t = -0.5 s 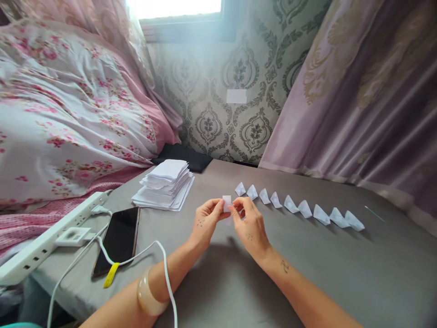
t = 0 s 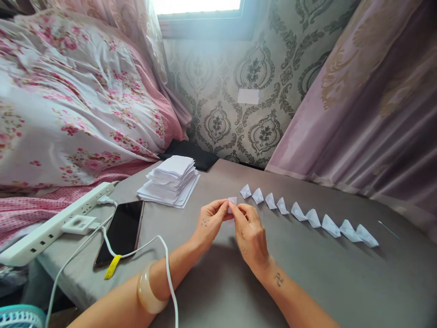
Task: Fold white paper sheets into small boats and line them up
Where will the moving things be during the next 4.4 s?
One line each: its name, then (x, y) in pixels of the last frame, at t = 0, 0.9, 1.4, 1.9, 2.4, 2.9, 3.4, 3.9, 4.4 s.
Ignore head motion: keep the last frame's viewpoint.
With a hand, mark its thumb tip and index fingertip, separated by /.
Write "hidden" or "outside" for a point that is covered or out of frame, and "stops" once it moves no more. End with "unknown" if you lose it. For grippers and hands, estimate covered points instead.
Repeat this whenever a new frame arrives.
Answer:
partly folded white paper: (232, 204) (233, 211) (233, 215) (231, 222) (229, 225) stops
right hand: (239, 217)/(230, 202) (238, 209)/(233, 207) (238, 208)/(233, 208) (237, 208)/(232, 210) (231, 209)/(230, 207) (231, 209)/(229, 204) (232, 213)/(227, 203) (238, 221)/(229, 202) (238, 207)/(232, 211)

